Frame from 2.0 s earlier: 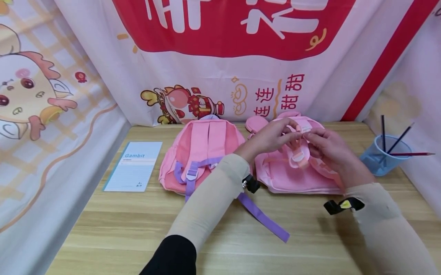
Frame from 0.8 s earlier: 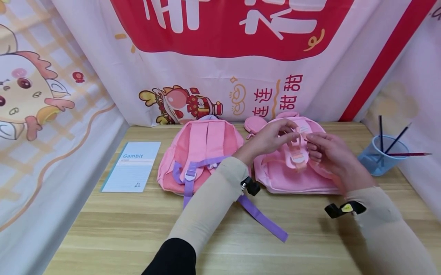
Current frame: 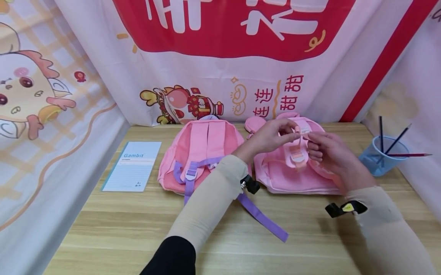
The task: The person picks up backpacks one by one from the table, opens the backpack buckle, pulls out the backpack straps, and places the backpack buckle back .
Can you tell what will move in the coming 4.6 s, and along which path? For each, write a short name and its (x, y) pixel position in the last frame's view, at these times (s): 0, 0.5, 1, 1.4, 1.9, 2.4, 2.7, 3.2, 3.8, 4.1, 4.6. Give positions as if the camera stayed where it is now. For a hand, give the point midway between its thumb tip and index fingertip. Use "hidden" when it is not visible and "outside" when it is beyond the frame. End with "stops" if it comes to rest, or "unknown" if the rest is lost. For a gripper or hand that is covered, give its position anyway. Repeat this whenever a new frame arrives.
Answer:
left hand: (295, 134) (295, 134) (296, 134) (297, 138) (298, 143) (299, 147) (298, 139) (295, 136) stops

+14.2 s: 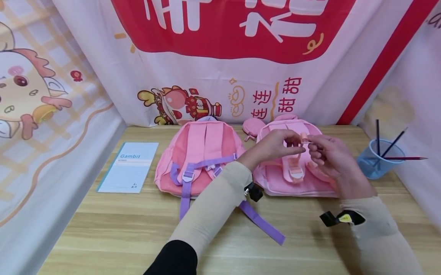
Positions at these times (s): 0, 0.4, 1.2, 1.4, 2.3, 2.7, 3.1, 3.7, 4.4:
left hand: (298, 149) (299, 150) (297, 151) (296, 151) (297, 151) (302, 152) (300, 158) (296, 159) (278, 150)
right hand: (303, 133) (305, 131) (307, 130) (307, 130) (309, 129) (311, 128) (314, 129) (329, 133) (349, 154)

